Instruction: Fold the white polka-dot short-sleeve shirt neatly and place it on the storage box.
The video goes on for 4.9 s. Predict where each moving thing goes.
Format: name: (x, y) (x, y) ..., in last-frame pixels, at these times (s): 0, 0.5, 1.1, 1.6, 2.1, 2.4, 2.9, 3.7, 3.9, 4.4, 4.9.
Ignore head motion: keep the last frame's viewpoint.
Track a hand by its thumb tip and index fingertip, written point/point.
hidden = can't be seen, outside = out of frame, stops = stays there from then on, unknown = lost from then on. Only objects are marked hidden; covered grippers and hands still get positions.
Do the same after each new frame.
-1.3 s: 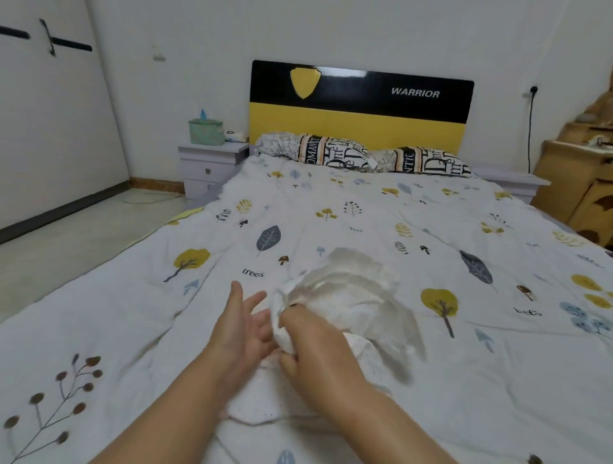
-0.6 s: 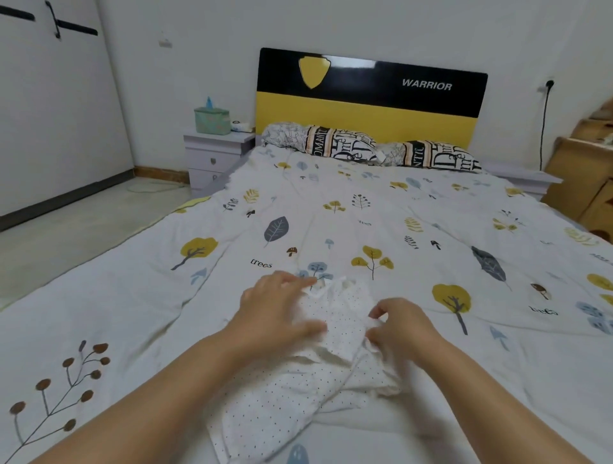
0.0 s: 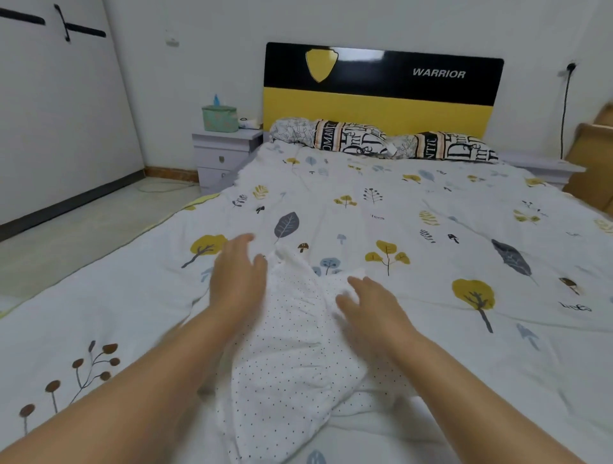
white polka-dot shirt: (302, 349) (312, 355) (312, 349) (313, 358) (353, 349) (353, 424) hidden hidden hidden hidden outside
left hand: (256, 249)/(250, 227) (310, 331)/(288, 293) (281, 316)/(239, 278) (268, 360)/(280, 302) (277, 305)/(282, 284) (253, 331)/(274, 334) unknown
right hand: (340, 292)/(346, 273) (341, 344)/(350, 315) (366, 329)/(374, 344) (363, 351)/(358, 311) (425, 307)/(404, 307) (456, 348)/(427, 356) unknown

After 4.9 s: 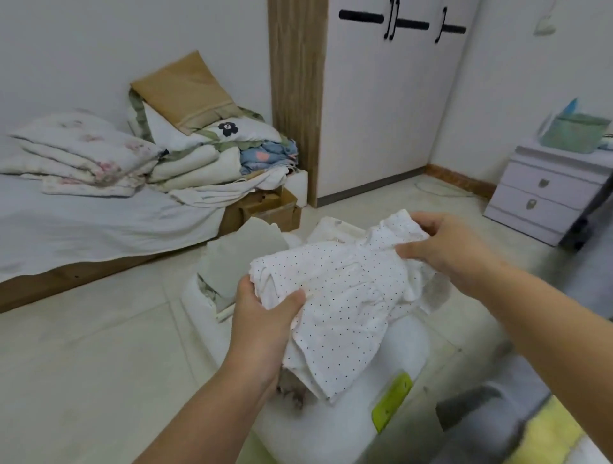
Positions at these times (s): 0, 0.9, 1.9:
white polka-dot shirt: (345, 297) (314, 254) (314, 254)
left hand: (304, 287)/(277, 263) (314, 235)/(298, 208) (324, 280)/(310, 251)
right hand: (396, 254)/(386, 225) (311, 221)/(316, 198) (336, 262)/(338, 243)

